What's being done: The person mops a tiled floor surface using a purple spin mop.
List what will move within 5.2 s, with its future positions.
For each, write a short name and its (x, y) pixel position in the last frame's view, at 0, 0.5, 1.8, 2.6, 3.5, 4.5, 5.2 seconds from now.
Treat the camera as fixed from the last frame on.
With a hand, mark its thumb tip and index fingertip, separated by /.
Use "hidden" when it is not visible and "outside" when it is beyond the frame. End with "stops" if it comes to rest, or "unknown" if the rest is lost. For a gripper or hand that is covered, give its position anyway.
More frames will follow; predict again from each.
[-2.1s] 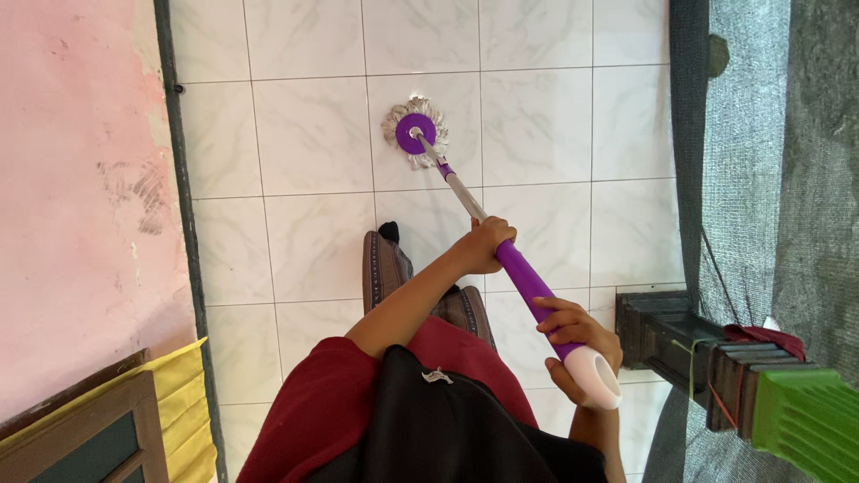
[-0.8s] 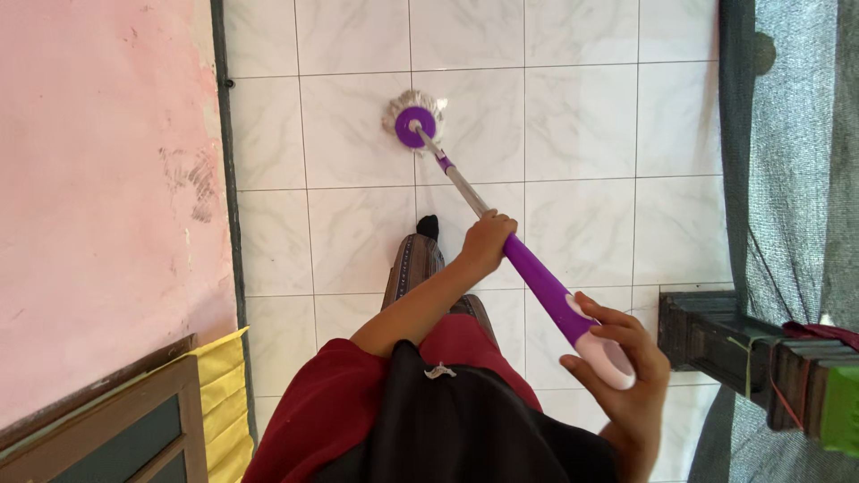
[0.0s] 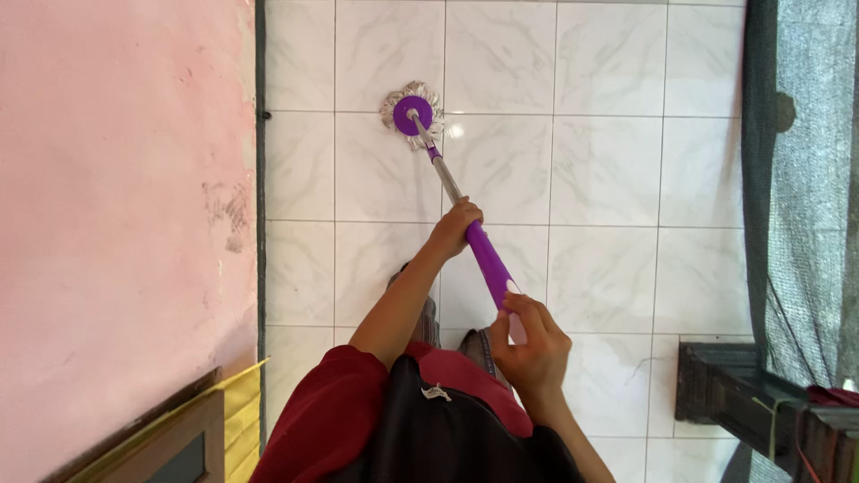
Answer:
purple spin mop: (454, 195) (389, 115) (366, 227) (284, 111) (316, 281) (262, 197) (259, 382)
left hand: (479, 234)/(478, 225) (414, 167)/(408, 154) (419, 263)/(417, 256) (343, 168)/(330, 140) (389, 307)/(376, 300) (325, 235)/(320, 222) (347, 381)/(333, 381)
right hand: (506, 310)/(508, 301) (400, 220)/(404, 217) (390, 357)/(387, 349) (287, 214)/(274, 207) outside/(341, 449) (239, 332)/(251, 327) outside

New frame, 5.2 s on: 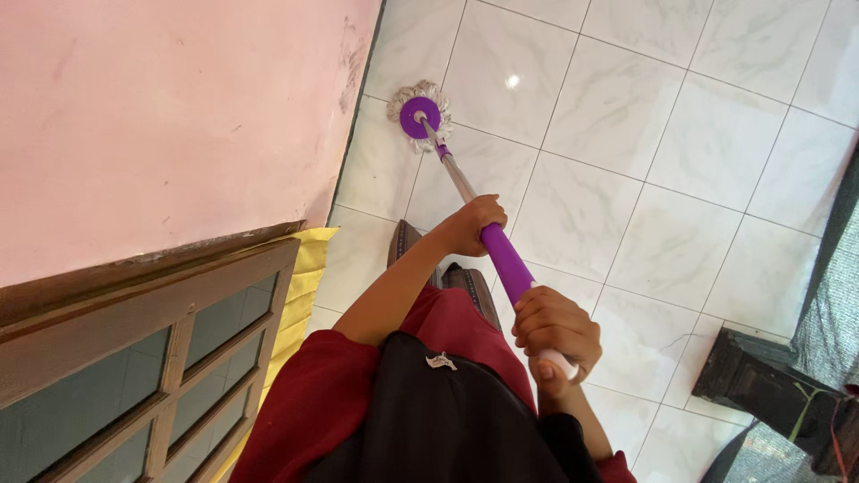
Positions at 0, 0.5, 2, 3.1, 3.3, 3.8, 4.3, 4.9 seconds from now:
purple spin mop: (467, 193) (410, 137) (378, 241) outside (410, 469) (410, 315) (422, 341) outside
left hand: (498, 240)/(492, 234) (427, 183)/(426, 175) (400, 262)/(400, 258) outside/(448, 482) (449, 472)/(439, 458) (418, 333)/(416, 325) (434, 362)/(431, 345) outside
right hand: (540, 361)/(528, 348) (400, 273)/(406, 269) (351, 395)/(358, 384) outside outside (338, 464)/(350, 456) outside outside

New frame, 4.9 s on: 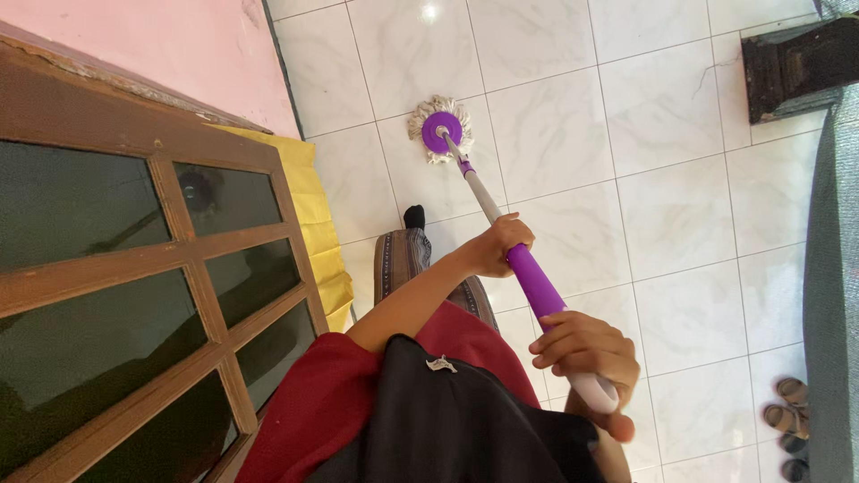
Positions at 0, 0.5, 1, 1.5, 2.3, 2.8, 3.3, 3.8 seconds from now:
purple spin mop: (493, 213) (488, 106) outside outside (544, 199) (533, 60) (537, 11) (670, 183)
left hand: (522, 264)/(520, 255) (515, 175)/(514, 164) (442, 22)/(433, 4) (450, 49)/(443, 35) (555, 252)/(557, 243) (539, 138)/(529, 124) (530, 100)/(526, 76) (666, 245)/(656, 234)
right hand: (637, 444)/(559, 373) (541, 248)/(560, 212) (412, 24)/(428, 11) (443, 56)/(457, 48) (593, 332)/(604, 320) (543, 156)/(558, 152) (545, 104)/(559, 98) (811, 311)/(808, 306)

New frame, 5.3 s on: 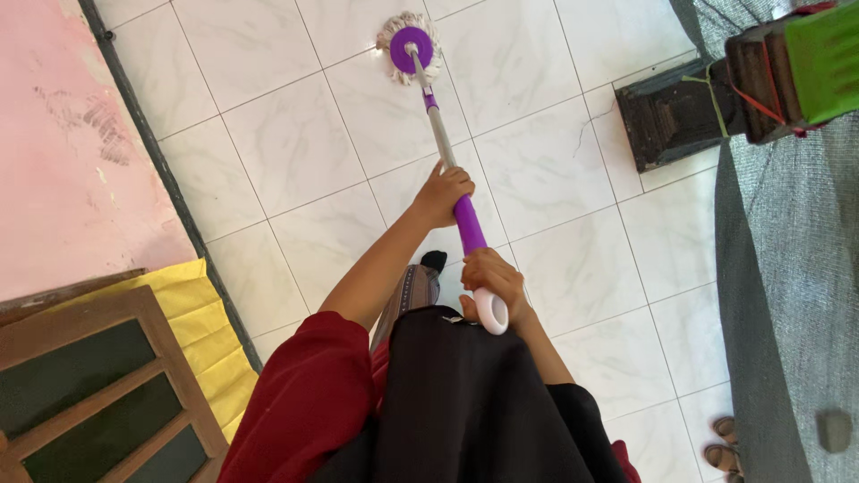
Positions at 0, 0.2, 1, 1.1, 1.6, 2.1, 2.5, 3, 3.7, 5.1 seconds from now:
purple spin mop: (450, 162) (494, 230) (579, 235) (571, 193) (588, 110) (686, 327) (714, 344) (698, 180) (796, 411) (702, 320)
left hand: (463, 209)/(465, 198) (508, 270)/(507, 264) (577, 279)/(576, 272) (566, 241)/(568, 234) (566, 168)/(572, 161) (655, 363)/(661, 358) (682, 381)/(683, 377) (637, 224)/(649, 216) (750, 433)/(754, 425) (663, 323)/(665, 322)
right hand: (459, 292)/(471, 286) (514, 389)/(534, 378) (650, 399)/(652, 383) (617, 334)/(622, 327) (624, 226)/(639, 224) outside outside (722, 305)/(738, 304) outside (719, 471)/(744, 469)

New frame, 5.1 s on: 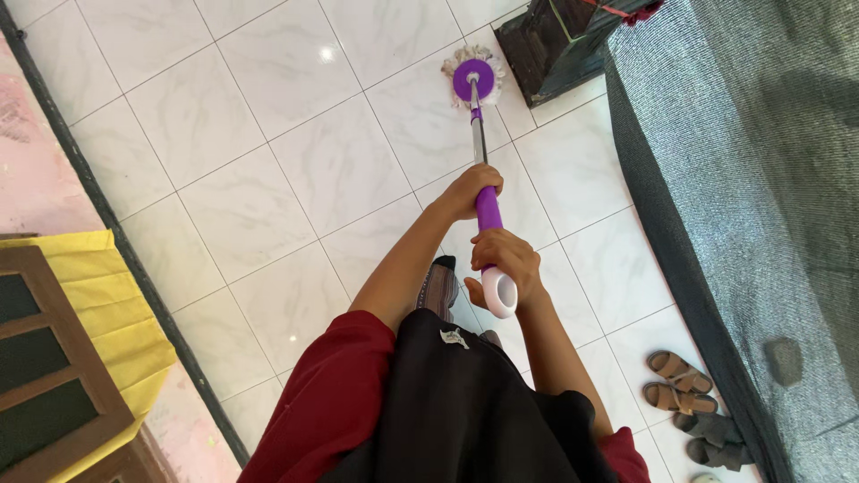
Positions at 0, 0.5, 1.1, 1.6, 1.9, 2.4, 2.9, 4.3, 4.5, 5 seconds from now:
purple spin mop: (481, 158) (494, 346) (441, 278) (401, 232) (437, 314) (447, 382) (377, 279) (370, 391) (344, 354) (217, 232)
left hand: (494, 200)/(490, 195) (537, 354)/(530, 350) (489, 312)/(471, 303) (438, 266)/(425, 253) (484, 338)/(469, 326) (497, 384)/(492, 381) (429, 303)/(424, 296) (447, 383)/(431, 377) (421, 355)/(406, 349) (287, 248)/(276, 243)
right hand: (464, 276)/(480, 265) outside (476, 464)/(490, 430) (390, 357)/(398, 353) (471, 468)/(477, 453) outside (405, 429)/(420, 403) outside outside/(401, 482) (227, 350)/(228, 331)

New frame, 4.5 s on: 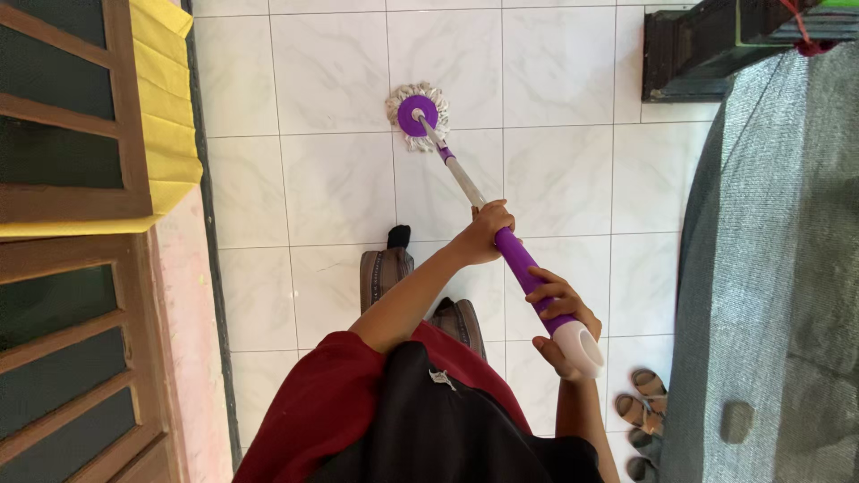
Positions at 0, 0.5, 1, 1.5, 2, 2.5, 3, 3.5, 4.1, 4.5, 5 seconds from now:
purple spin mop: (478, 200) (386, 30) (387, 107) (400, 261) (329, 169) (247, 44) (264, 158) (262, 258) (187, 140) (132, 62) (184, 187)
left hand: (521, 246)/(507, 235) (412, 98)/(410, 84) (427, 172)/(414, 150) (449, 297)/(448, 277) (379, 218)/(379, 204) (295, 96)/(298, 94) (317, 195)/(324, 187) (336, 285)/(334, 270) (261, 186)/(257, 179) (208, 109)/(204, 105) (260, 217)/(256, 208)
right hand: (529, 333)/(544, 314) (383, 134)/(394, 116) (389, 225)/(402, 209) (450, 409)/(460, 384) (327, 299)/(343, 280) (222, 152)/(226, 130) (249, 284)/(264, 264) (275, 399)/(279, 373) (169, 257)/(179, 239) (113, 165)/(120, 148) (172, 305)/(190, 286)

